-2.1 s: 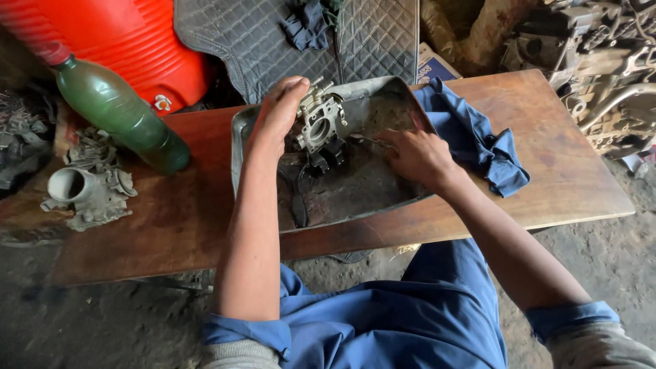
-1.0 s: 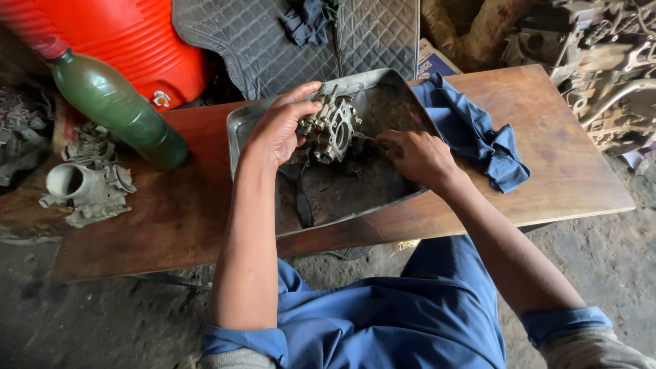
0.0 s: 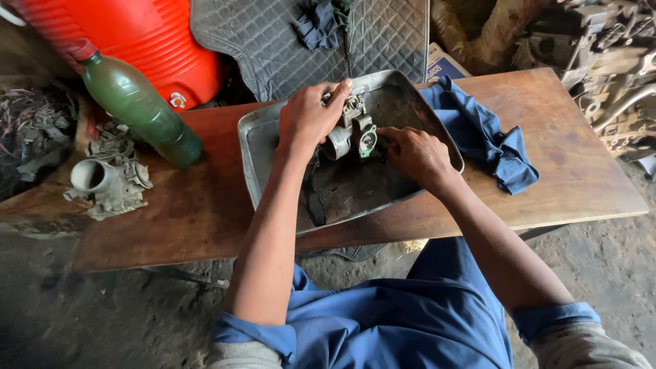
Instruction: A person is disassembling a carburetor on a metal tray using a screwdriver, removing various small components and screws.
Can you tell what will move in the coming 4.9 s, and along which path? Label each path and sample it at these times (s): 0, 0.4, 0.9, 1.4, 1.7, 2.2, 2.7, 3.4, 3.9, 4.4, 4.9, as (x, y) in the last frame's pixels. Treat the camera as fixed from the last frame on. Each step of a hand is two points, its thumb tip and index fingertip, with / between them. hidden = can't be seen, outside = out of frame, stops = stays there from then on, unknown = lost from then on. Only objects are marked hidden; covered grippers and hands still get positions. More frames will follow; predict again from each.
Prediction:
thin brush-like hand tool: (385, 145) (408, 107) (372, 107) (379, 107) (367, 116) (368, 115) (381, 108) (398, 123) (391, 126) (387, 130) (396, 133)
left hand: (348, 85)/(342, 92) (341, 76)/(353, 82) (342, 82)/(353, 95) (343, 81)/(349, 97) (349, 86)/(358, 99) (349, 83)/(358, 99) (344, 83)/(354, 98) (353, 84)/(362, 93) stops
right hand: (391, 146)/(379, 132) (426, 121)/(420, 108) (387, 109)/(379, 100) (395, 109)/(387, 102) (381, 118)/(374, 112) (383, 116)/(375, 110) (393, 110)/(387, 103) (407, 127)/(411, 123) (399, 129)/(403, 128) (393, 135)/(396, 130) (389, 136)/(391, 132)

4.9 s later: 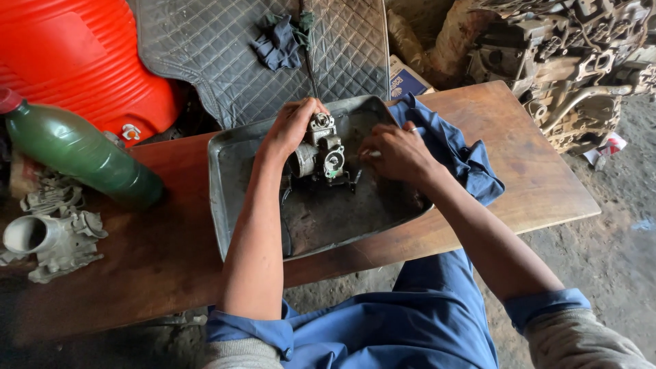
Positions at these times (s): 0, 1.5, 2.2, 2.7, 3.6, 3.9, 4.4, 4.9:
metal carburetor body: (321, 152) (316, 157) (314, 156) (313, 155) (307, 164) (309, 161) (306, 164) (314, 171)
thin brush-like hand tool: (368, 156) (354, 142) (384, 135) (374, 139) (347, 190) (346, 187) (390, 197) (376, 202)
left hand: (322, 111)/(331, 119) (310, 106)/(321, 116) (309, 113)/(319, 121) (312, 113)/(314, 123) (303, 99)/(300, 130) (292, 97)/(298, 127) (284, 105)/(295, 136) (311, 100)/(311, 141)
right hand: (362, 160)/(363, 155) (361, 145)/(356, 138) (392, 139)/(390, 131) (387, 149)/(382, 138) (355, 200)/(342, 173) (352, 198)/(339, 168) (392, 196)/(384, 191) (323, 150)/(323, 119)

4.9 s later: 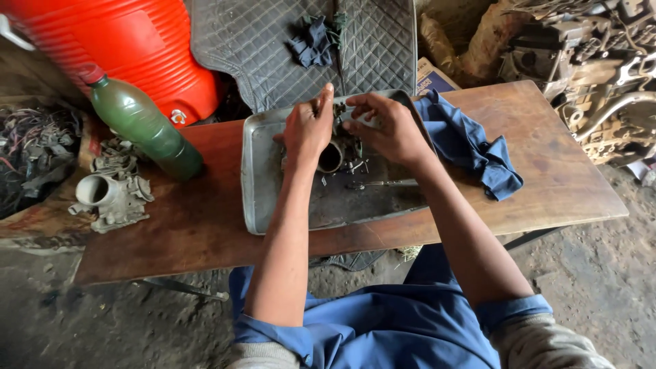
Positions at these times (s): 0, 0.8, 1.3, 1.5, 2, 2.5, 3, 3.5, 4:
left hand: (335, 84)/(334, 123) (345, 92)/(340, 117) (328, 93)/(329, 126) (330, 92)/(334, 125) (341, 93)/(338, 123) (348, 91)/(342, 118) (342, 89)/(343, 119) (332, 89)/(332, 119) (348, 96)/(327, 113)
right hand: (344, 131)/(346, 103) (348, 121)/(349, 104) (388, 142)/(381, 134) (393, 141)/(384, 134) (395, 141)/(392, 134) (398, 138)/(393, 134) (388, 171)/(383, 167) (386, 188)/(383, 186) (385, 175)/(389, 173)

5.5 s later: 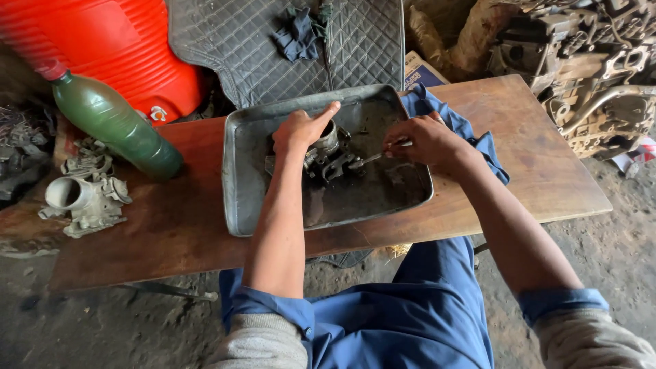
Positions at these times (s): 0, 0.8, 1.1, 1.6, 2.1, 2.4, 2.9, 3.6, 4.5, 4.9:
thin brush-like hand tool: (379, 156) (377, 160) (374, 168) (390, 164) (392, 149) (369, 158) (372, 152) (362, 156) (360, 145) (394, 139)
left hand: (339, 103)/(308, 122) (338, 106)/(320, 121) (338, 106)/(324, 114) (324, 114)/(315, 122) stops
right hand: (385, 156)/(387, 149) (384, 163)/(380, 155) (380, 170)/(375, 164) (401, 165)/(392, 156) (400, 153)/(400, 139) (377, 159)/(375, 155) (385, 150)/(381, 146) (375, 152)/(374, 151) (372, 147)/(369, 143) (404, 140)/(404, 133)

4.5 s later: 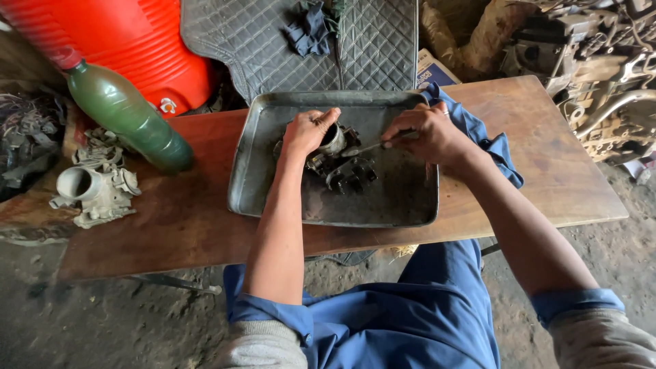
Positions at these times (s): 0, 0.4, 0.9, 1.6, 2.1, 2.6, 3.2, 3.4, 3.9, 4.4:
thin brush-like hand tool: (376, 145) (410, 139) (402, 150) (385, 155) (390, 148) (370, 164) (384, 160) (376, 166) (396, 156) (382, 168)
right hand: (387, 147)/(385, 142) (419, 140)/(419, 133) (411, 149)/(409, 140) (395, 155)/(390, 147) (400, 148)/(396, 143) (379, 165)/(376, 160) (393, 163)/(391, 157) (385, 168)/(380, 162) (406, 156)/(403, 147) (398, 170)/(388, 165)

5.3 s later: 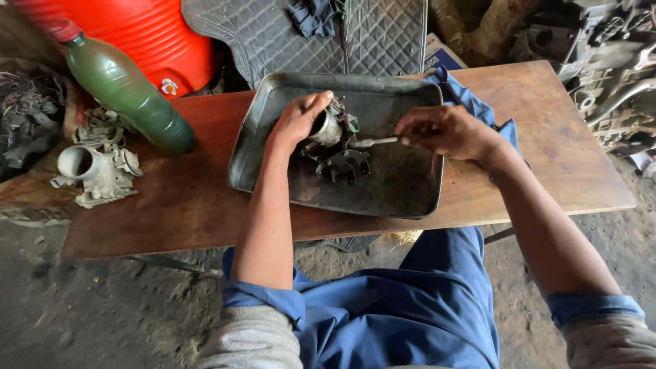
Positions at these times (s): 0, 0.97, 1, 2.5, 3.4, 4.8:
thin brush-like hand tool: (390, 139) (364, 140) (362, 139) (373, 140) (366, 148) (348, 144)
left hand: (333, 93)/(332, 97) (309, 86)/(322, 100) (309, 86)/(322, 100) (310, 94)/(321, 106) (341, 90)/(336, 104) (351, 93)/(336, 105)
right hand: (400, 145)/(395, 134) (375, 143)/(369, 137) (371, 144)/(365, 138) (378, 145)/(376, 138) (374, 151)/(372, 145) (357, 144)/(359, 147)

